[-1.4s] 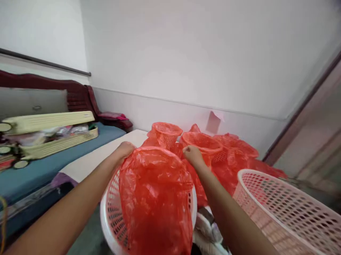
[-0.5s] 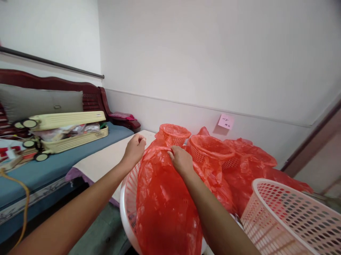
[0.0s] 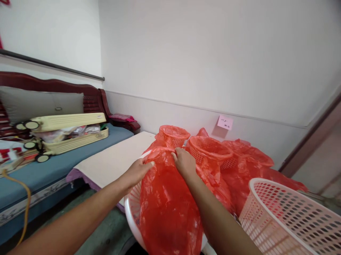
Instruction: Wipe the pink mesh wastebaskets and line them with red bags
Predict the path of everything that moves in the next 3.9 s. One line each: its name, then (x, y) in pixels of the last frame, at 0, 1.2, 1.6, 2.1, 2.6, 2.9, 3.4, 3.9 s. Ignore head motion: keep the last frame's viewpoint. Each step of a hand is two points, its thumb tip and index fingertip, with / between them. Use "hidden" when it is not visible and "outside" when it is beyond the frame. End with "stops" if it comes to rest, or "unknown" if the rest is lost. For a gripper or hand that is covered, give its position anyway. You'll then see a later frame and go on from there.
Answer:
pink mesh wastebasket: (164, 207) (165, 206) (165, 207) (166, 205) (169, 206) (170, 206) (170, 206) (171, 204)
red plastic bag: (168, 202) (163, 197) (164, 197) (163, 192) (163, 187) (165, 187) stops
left hand: (158, 163)/(160, 164) (143, 153)/(140, 158) (146, 149)/(143, 153) (142, 154)/(142, 160) (135, 167)/(138, 165) (133, 165)/(137, 162) (132, 171)/(134, 169) (134, 175)/(132, 176)

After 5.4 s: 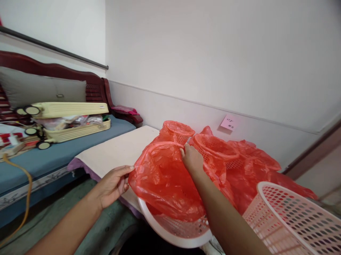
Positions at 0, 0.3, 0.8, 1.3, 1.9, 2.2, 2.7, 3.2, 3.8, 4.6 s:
pink mesh wastebasket: (174, 204) (172, 205) (170, 205) (169, 203) (169, 205) (169, 205) (171, 201) (171, 194) (171, 184) (164, 178)
red plastic bag: (166, 182) (166, 179) (165, 180) (164, 184) (162, 184) (161, 184) (164, 185) (167, 181) (169, 177) (162, 172)
left hand: (135, 169)/(135, 169) (132, 159)/(134, 157) (140, 152)/(140, 151) (148, 148)/(145, 149) (144, 150)/(142, 152) (145, 153)/(143, 155) (142, 165)/(145, 164) (141, 175)/(140, 177) (148, 175)/(149, 180) (141, 172)/(139, 180)
right hand: (181, 149)/(185, 149) (180, 149)/(183, 149) (178, 148)/(182, 149) (177, 149)/(181, 149) (177, 148)/(181, 149) (177, 148)/(181, 149) (178, 148)/(181, 148) (180, 148)/(183, 148) (179, 148)/(182, 148) (172, 148)/(173, 147)

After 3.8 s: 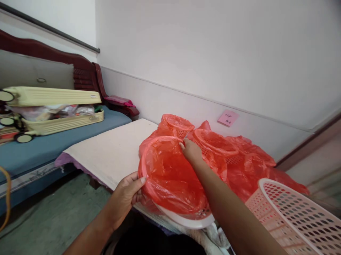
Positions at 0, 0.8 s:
pink mesh wastebasket: (174, 184) (166, 177)
red plastic bag: (170, 176) (163, 170)
left hand: (149, 177)/(150, 181) (140, 173)/(139, 181)
right hand: (181, 143)/(183, 144) (173, 143)/(174, 143)

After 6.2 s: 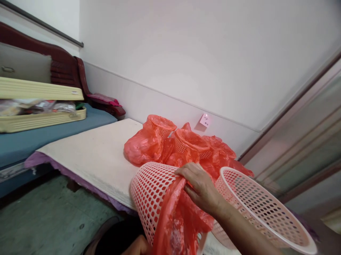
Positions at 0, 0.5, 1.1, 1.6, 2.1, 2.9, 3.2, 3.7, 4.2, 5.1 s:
pink mesh wastebasket: (165, 205) (162, 204) (160, 202) (161, 203) (159, 189) (155, 164) (159, 166) (155, 168) (157, 174) (152, 177)
red plastic bag: (180, 218) (174, 218) (171, 217) (170, 211) (158, 189) (160, 167) (160, 160) (153, 164) (155, 173) (149, 175)
right hand: (184, 180)/(175, 176) (176, 179)/(168, 174) (172, 176)/(164, 168) (168, 161)/(161, 156) (152, 146)/(149, 139) (184, 171)/(181, 170) (188, 178)/(183, 174) (186, 185)/(188, 188) (187, 176)/(185, 172) (185, 154)/(190, 160)

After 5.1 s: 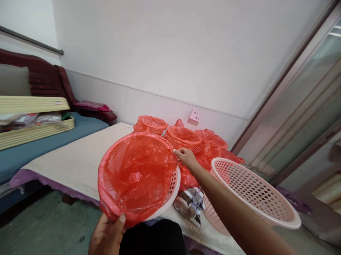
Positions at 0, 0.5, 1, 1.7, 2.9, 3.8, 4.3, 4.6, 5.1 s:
pink mesh wastebasket: (140, 178) (137, 184) (135, 183) (132, 174) (137, 172) (137, 172) (138, 170) stops
red plastic bag: (136, 177) (134, 183) (133, 182) (129, 171) (135, 166) stops
left hand: (128, 211)/(120, 194) (118, 218)/(114, 205) (116, 217)/(112, 203) (122, 198)/(117, 189) (120, 196)/(116, 194) (136, 197)/(133, 194) (137, 197)/(135, 203) (135, 195)/(139, 200) (139, 195)/(136, 192)
right hand: (173, 151)/(178, 157) (180, 153)/(182, 154) (180, 155)/(179, 153) (171, 170)/(172, 174) (163, 186)/(157, 181) (158, 189)/(157, 178) (149, 203)/(148, 202) (153, 196)/(151, 201) (161, 185)/(158, 182)

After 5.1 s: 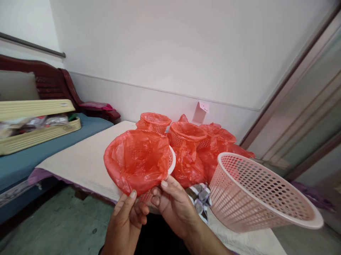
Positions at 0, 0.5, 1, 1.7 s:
left hand: (140, 192)/(137, 190) (140, 192)/(139, 195) (135, 192)/(133, 196) (123, 182)/(119, 182)
right hand: (162, 183)/(159, 180) (169, 173)/(171, 177) (173, 171)/(173, 177) (175, 172)/(175, 175)

